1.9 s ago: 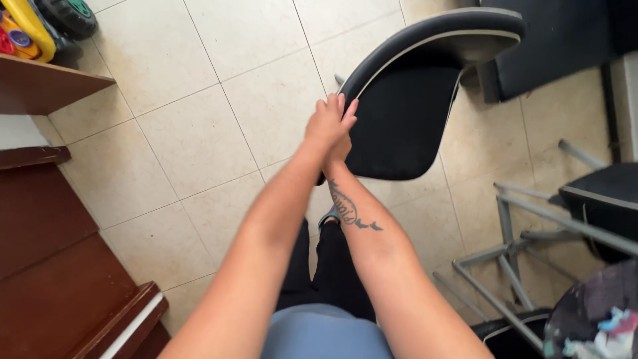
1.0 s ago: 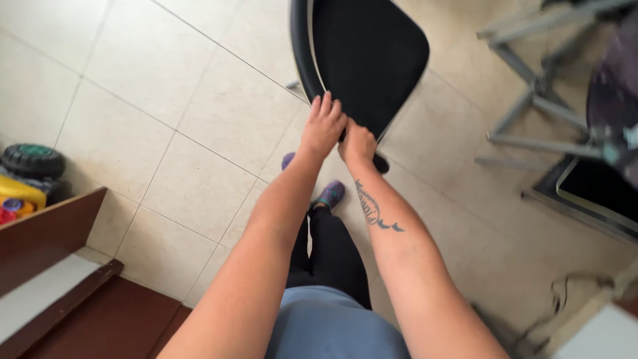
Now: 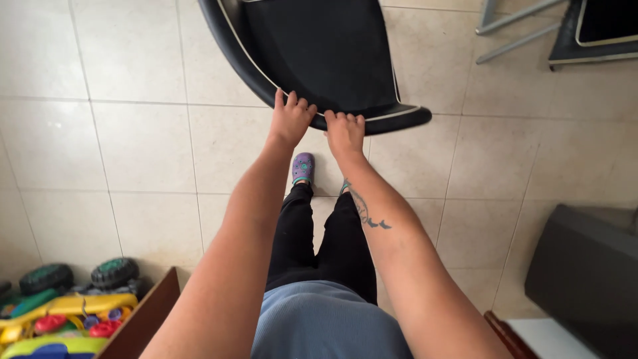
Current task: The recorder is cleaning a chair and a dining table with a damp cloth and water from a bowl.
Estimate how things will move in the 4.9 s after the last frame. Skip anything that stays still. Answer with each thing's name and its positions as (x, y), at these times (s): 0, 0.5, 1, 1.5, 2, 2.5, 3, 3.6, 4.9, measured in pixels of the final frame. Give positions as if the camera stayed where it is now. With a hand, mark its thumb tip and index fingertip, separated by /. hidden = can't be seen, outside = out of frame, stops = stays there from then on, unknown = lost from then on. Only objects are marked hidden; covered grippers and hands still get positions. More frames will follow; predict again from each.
black chair with white piping: (314, 60) (371, 63) (418, 42) (443, 10) outside outside outside outside outside
left hand: (308, 116)/(312, 110) (373, 126)/(375, 121) (405, 105)/(410, 98) (427, 74)/(430, 69) (450, 49)/(456, 43) (476, 21)/(480, 16) outside outside outside
right hand: (326, 133)/(331, 120) (400, 125)/(397, 130) (430, 111)/(426, 114) (451, 84)/(447, 88) (476, 64)/(473, 65) (499, 33)/(503, 27) (508, 1)/outside outside outside

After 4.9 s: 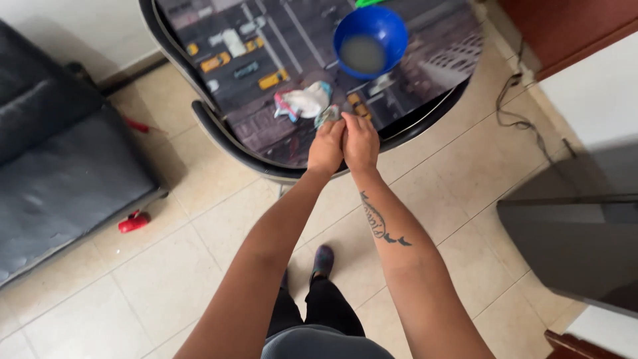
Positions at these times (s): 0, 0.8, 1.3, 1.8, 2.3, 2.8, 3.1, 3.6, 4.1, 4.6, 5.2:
blue plastic bowl: (370, 43) (370, 43) (365, 43) (368, 40) (431, 27) (509, 122) (541, 224) outside outside outside outside
left hand: (344, 135)/(346, 122) (377, 54)/(369, 45) (386, 51)/(361, 39) (400, 52)/(378, 35) (454, 55)/(443, 27) (507, 159)/(515, 130) (523, 266)/(542, 239) outside outside outside outside
right hand: (346, 124)/(344, 111) (376, 53)/(389, 30) (384, 47)/(412, 21) (387, 48)/(412, 37) (446, 52)/(471, 47) (510, 159)/(532, 165) (527, 261)/(552, 279) outside outside outside outside

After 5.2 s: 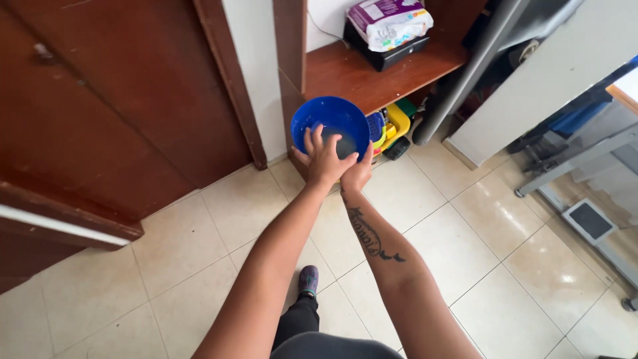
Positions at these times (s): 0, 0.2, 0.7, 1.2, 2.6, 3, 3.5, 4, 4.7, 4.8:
blue plastic bowl: (330, 131) (342, 115) (356, 81) (348, 76) (345, 71) (343, 70) (343, 70) (343, 70) hidden hidden
left hand: (356, 161)/(338, 140) (367, 137)/(351, 120) (379, 97)/(366, 86) (370, 84)/(353, 71) (362, 81)/(345, 80) (358, 68)/(350, 68) (297, 67)/(294, 66) (206, 222)/(196, 225) outside outside
right hand: (355, 155)/(371, 142) (365, 134)/(381, 123) (376, 98)/(387, 88) (369, 87)/(376, 77) (360, 73)/(374, 60) (357, 57)/(360, 46) (298, 59)/(295, 53) (196, 213)/(182, 213) outside outside

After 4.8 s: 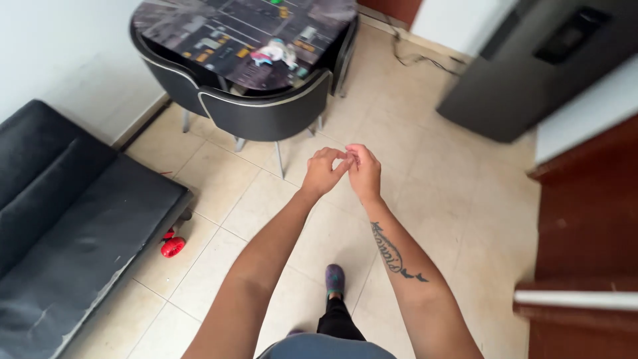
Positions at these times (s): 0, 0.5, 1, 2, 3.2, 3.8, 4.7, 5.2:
white cloth with pink and blue trim: (269, 53) (269, 53) (269, 53) (268, 52) (216, 84) (220, 87) (219, 92) (219, 92)
multicolored patterned rag: (290, 58) (290, 58) (290, 58) (290, 58) (290, 58) (290, 58) (290, 55) (262, 50)
left hand: (349, 160)/(344, 156) (314, 84)/(308, 87) (295, 43)/(291, 45) (277, 57)/(272, 54) (223, 85)/(217, 81) (222, 86)/(216, 82) (280, 63)/(271, 53) (258, 44)/(253, 39)
right hand: (350, 154)/(350, 146) (308, 77)/(307, 73) (290, 36)/(288, 32) (272, 44)/(269, 40) (219, 81)/(213, 77) (218, 86)/(211, 80) (286, 56)/(285, 43) (265, 44)/(265, 42)

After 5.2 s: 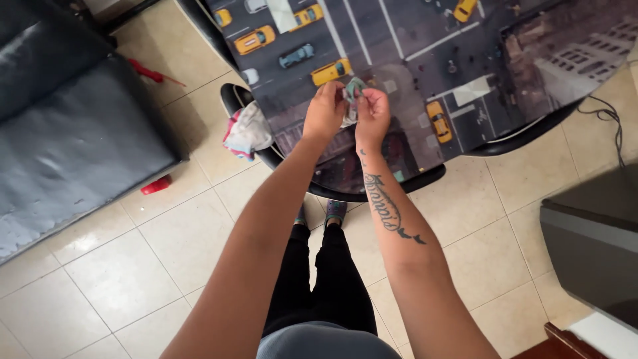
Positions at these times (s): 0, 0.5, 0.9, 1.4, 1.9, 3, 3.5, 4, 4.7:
multicolored patterned rag: (352, 98) (345, 82) (327, 85) (324, 52) (302, 38) (305, 44) stops
left hand: (345, 103)/(343, 86) (341, 111)/(331, 75) (322, 64)/(324, 70) (301, 29)/(311, 45) (281, 6)/(289, 21) (384, 11)/outside outside outside outside
right hand: (362, 96)/(364, 92) (365, 71)/(368, 64) (360, 61)/(356, 65) (340, 24)/(340, 18) (319, 13)/(319, 21) (391, 6)/(392, 2) outside outside outside

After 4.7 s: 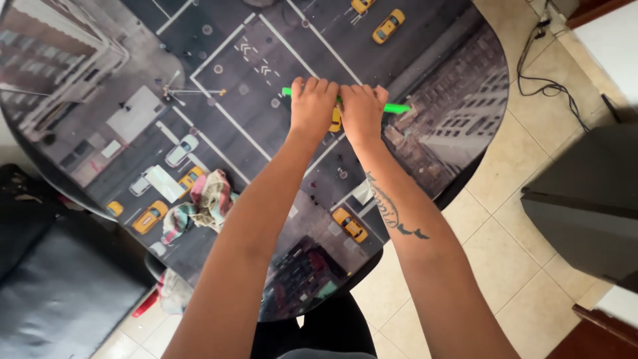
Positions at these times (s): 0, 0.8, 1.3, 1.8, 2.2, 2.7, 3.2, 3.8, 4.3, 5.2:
green plastic toy track: (344, 101) (397, 243) outside outside outside outside outside outside outside outside
left hand: (325, 101)/(331, 94) (412, 266)/(410, 260) outside outside outside outside outside outside outside outside
right hand: (338, 99)/(341, 97) (423, 296)/(430, 297) outside outside outside outside outside outside outside outside

